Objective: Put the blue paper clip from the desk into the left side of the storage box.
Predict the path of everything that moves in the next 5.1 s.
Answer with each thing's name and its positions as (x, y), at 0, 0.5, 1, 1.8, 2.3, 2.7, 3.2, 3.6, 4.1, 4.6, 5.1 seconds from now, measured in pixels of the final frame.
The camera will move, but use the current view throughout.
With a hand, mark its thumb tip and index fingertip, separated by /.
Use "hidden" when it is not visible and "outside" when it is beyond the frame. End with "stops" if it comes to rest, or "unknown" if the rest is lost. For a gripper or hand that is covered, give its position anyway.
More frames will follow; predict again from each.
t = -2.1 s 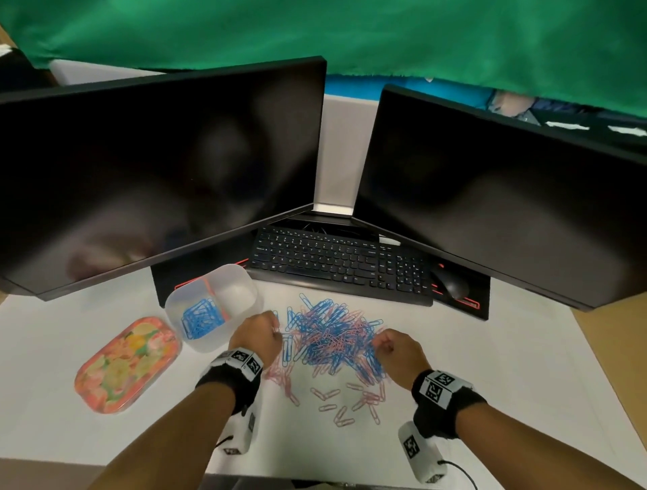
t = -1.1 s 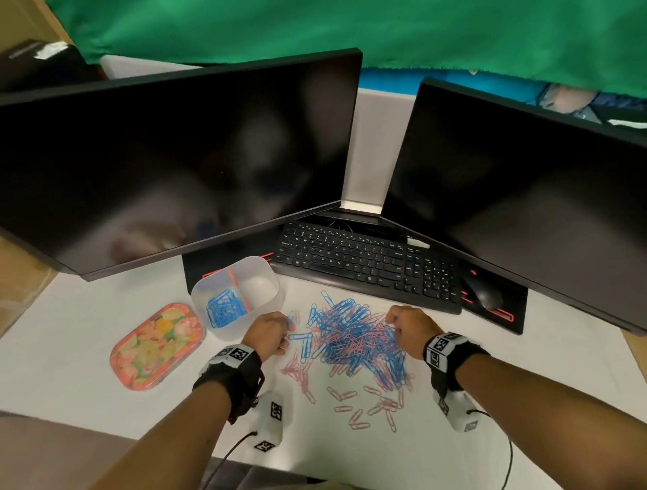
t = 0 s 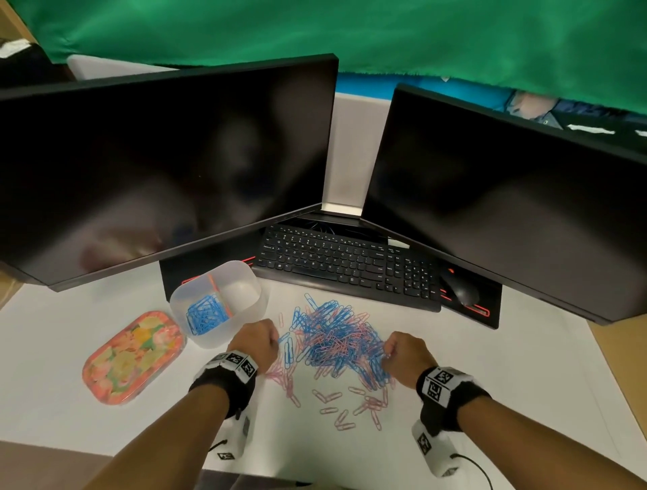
small bunch of blue paper clips: hidden (270, 337) (249, 320) hidden hidden hidden hidden hidden hidden hidden hidden
small bunch of blue paper clips: hidden (386, 343) (324, 334) hidden hidden hidden hidden hidden hidden hidden hidden
left hand: (273, 338)/(276, 339) (275, 332)/(277, 335) (253, 288)/(259, 306) (173, 275)/(180, 275) (269, 317)/(276, 319) (293, 348)/(284, 345) (289, 345)/(294, 350) (285, 345)/(290, 341) (274, 336)/(285, 333) (288, 336)/(295, 331) (283, 340)/(287, 344)
right hand: (388, 362)/(387, 356) (388, 346)/(380, 348) (317, 320)/(312, 322) (199, 287)/(196, 286) (335, 306)/(327, 311) (383, 356)/(377, 359) (373, 363)/(377, 366) (385, 366)/(377, 359) (389, 368)/(377, 361) (378, 368)/(374, 367) (374, 372)/(367, 371)

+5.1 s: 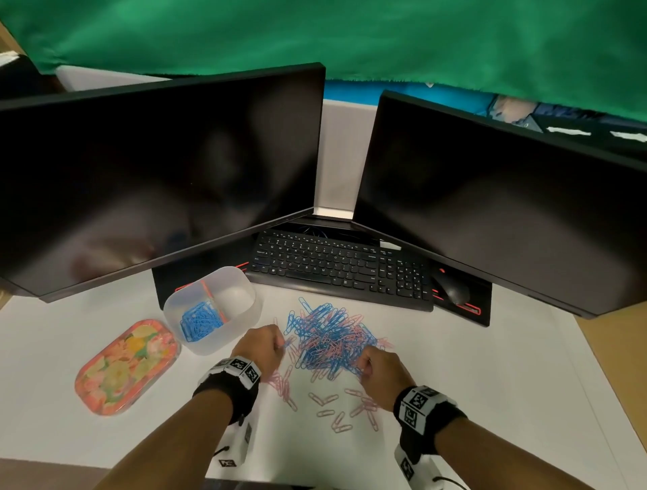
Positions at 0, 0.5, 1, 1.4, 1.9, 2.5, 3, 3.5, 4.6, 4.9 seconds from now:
small bunch of blue paper clips: (284, 341) (279, 341) (270, 339) (267, 334) (176, 322) hidden hidden hidden hidden hidden
small bunch of blue paper clips: hidden hidden (385, 358) (348, 338) (237, 317) hidden hidden hidden hidden hidden
left hand: (279, 344)/(282, 348) (279, 341)/(283, 344) (283, 345)/(288, 344) (269, 328)/(275, 324) (180, 297)/(189, 297) (161, 292)/(172, 282) (236, 313)/(242, 316) (288, 357)/(292, 357) (292, 358)/(294, 355) (290, 355)/(288, 351)
right hand: (370, 373)/(362, 372) (365, 374)/(366, 380) (374, 360)/(368, 368) (342, 327)/(342, 332) (216, 303)/(216, 306) (190, 291)/(193, 292) (271, 292)/(265, 295) (358, 359)/(353, 366) (347, 359)/(347, 361) (351, 368)/(354, 371)

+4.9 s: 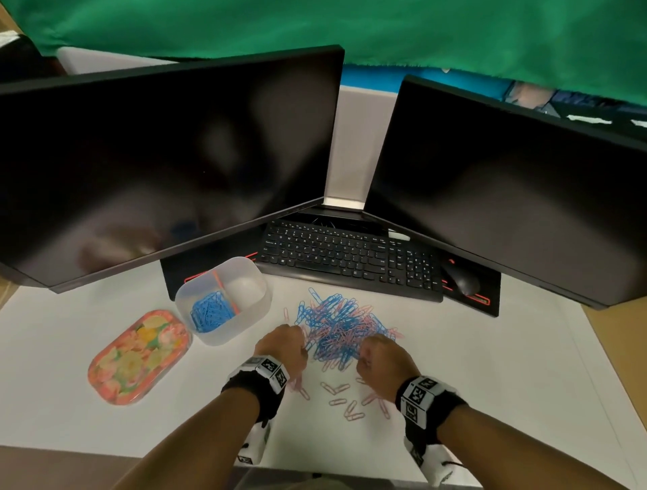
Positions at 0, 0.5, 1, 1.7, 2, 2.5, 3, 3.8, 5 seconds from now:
small bunch of blue paper clips: hidden hidden hidden hidden hidden (310, 345) (304, 345) hidden (266, 324)
small bunch of blue paper clips: hidden hidden hidden hidden hidden (372, 346) (365, 345) hidden (312, 311)
left hand: (302, 345)/(299, 341) (302, 344)/(305, 346) (303, 341)/(312, 325) (342, 354)/(339, 353) (329, 354)/(331, 355) (318, 345)/(328, 336) (304, 340)/(312, 340) (317, 364)/(316, 360) (263, 335)/(267, 328)
right hand: (363, 358)/(367, 361) (358, 353)/(361, 362) (372, 334)/(360, 317) (361, 359)/(358, 352) (367, 353)/(358, 350) (373, 351)/(359, 351) (359, 336)/(353, 340) (343, 347)/(351, 353) (311, 303)/(315, 311)

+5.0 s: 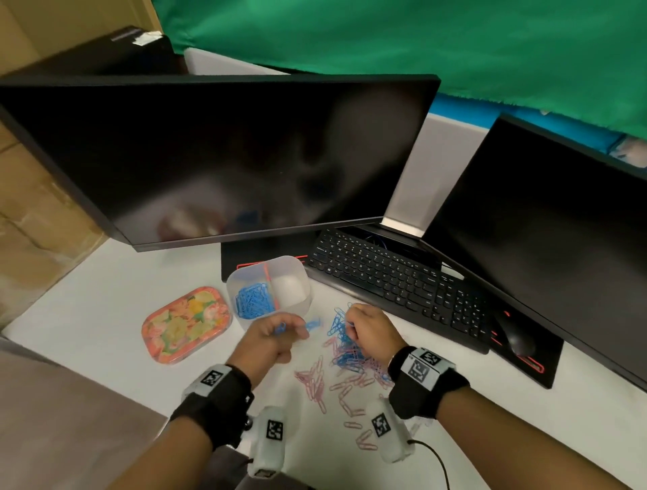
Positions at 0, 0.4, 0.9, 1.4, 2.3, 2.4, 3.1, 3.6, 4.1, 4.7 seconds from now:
left hand: (298, 336)/(304, 331) (244, 298)/(246, 300) (241, 281)/(245, 285) (328, 332)/(341, 334) (342, 377)/(357, 362) (337, 363)/(347, 356) (345, 368)/(353, 357) (347, 362)/(349, 352) (347, 357)/(353, 358) (336, 345)/(351, 345)
right hand: (351, 318)/(353, 328) (270, 290)/(273, 299) (277, 279)/(275, 279) (390, 338)/(381, 344) (403, 415)/(395, 376) (414, 401)/(405, 376) (379, 374)/(376, 375) (386, 368)/(380, 372) (373, 362)/(374, 371) (381, 351)/(378, 355)

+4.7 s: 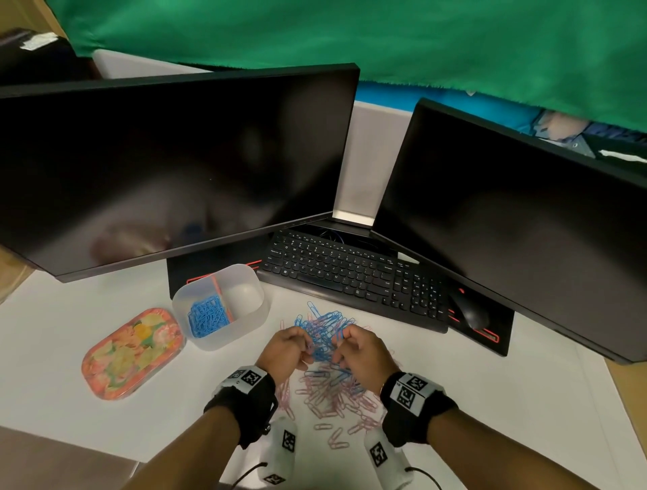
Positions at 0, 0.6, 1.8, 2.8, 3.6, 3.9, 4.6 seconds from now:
small bunch of blue paper clips: (306, 346) (309, 332) hidden hidden (189, 323) hidden hidden
small bunch of blue paper clips: (340, 336) (330, 318) hidden hidden (212, 306) hidden hidden
left hand: (296, 349)/(309, 347) (307, 330)/(311, 330) (305, 333)/(308, 360) (309, 367)/(309, 367) (175, 289)/(196, 299) (188, 284)/(201, 296) (299, 349)/(310, 348)
right hand: (341, 347)/(338, 352) (329, 325)/(320, 329) (346, 376)/(331, 374) (348, 358)/(335, 359) (222, 316)/(213, 304) (253, 311)/(241, 300) (375, 363)/(361, 366)

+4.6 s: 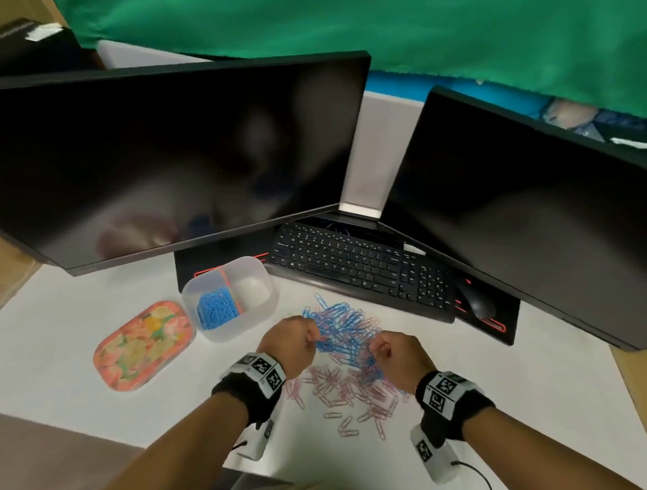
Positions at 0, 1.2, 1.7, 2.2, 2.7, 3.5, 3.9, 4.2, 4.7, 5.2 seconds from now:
small bunch of blue paper clips: hidden hidden (307, 333) hidden hidden hidden (296, 348) (299, 346) (306, 341) (295, 327)
small bunch of blue paper clips: hidden hidden hidden (343, 339) (361, 334) (352, 335) (348, 335) (353, 332) (341, 328) (344, 332)
left hand: (308, 339)/(318, 339) (305, 348)/(308, 348) (297, 341)/(311, 327) (300, 331)/(304, 337) (316, 364)/(320, 361) (299, 353)/(303, 356) (295, 341)/(303, 341) (296, 337)/(304, 339) (315, 322)/(324, 327) (312, 328)/(312, 325)
right hand: (383, 353)/(370, 355) (341, 351)/(327, 351) (344, 348)/(334, 348) (353, 345)/(340, 342) (352, 342)/(348, 344) (338, 339)/(334, 345) (339, 340)/(338, 348) (336, 340)/(339, 346) (329, 335)/(330, 338) (331, 332)/(331, 335)

